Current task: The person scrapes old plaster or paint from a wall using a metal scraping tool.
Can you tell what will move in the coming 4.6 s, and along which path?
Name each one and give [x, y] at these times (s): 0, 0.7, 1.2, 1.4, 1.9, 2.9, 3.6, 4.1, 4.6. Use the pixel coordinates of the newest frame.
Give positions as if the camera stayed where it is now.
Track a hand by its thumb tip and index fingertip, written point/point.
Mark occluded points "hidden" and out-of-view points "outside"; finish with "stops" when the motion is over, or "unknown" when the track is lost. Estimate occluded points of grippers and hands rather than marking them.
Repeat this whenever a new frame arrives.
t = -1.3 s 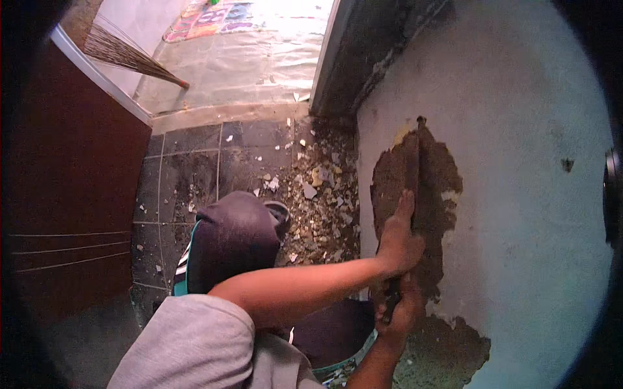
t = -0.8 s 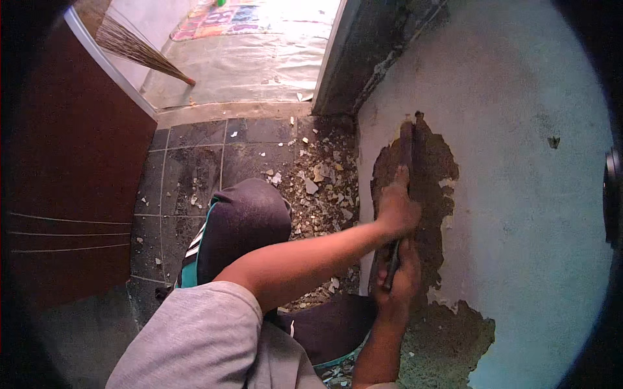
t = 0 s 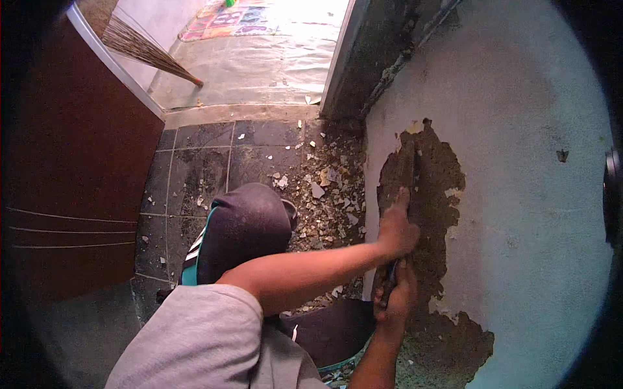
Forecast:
long metal scraping blade: [406, 185] [401, 174] [401, 170] [399, 184] [397, 184] [400, 197] [395, 188] [397, 191] [395, 184]
left hand: [406, 215]/[401, 182] [405, 209]/[398, 178] [403, 195]/[391, 168] [405, 211]/[397, 188] [408, 210]/[398, 184] [409, 213]/[400, 194] [405, 217]/[394, 194] [400, 220]/[393, 202] [401, 206]/[394, 189]
right hand: [406, 258]/[394, 259] [403, 242]/[392, 243] [402, 230]/[393, 231] [406, 241]/[396, 241] [405, 241]/[395, 240] [405, 263]/[407, 249] [402, 265]/[399, 256] [396, 274]/[394, 262] [395, 255]/[394, 248]

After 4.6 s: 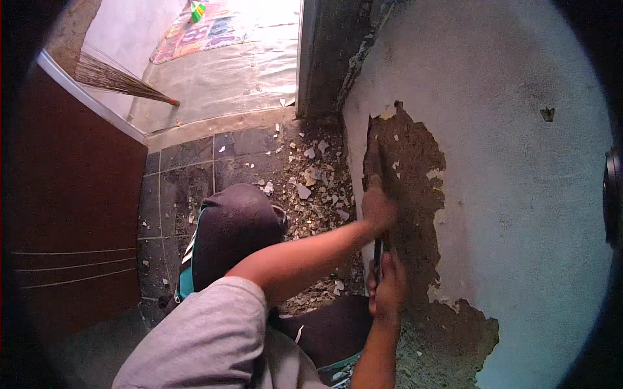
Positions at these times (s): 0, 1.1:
long metal scraping blade: [376, 173] [337, 173]
left hand: [386, 194]/[377, 178] [332, 202]/[338, 186]
right hand: [385, 245]/[384, 237] [305, 237]/[316, 233]

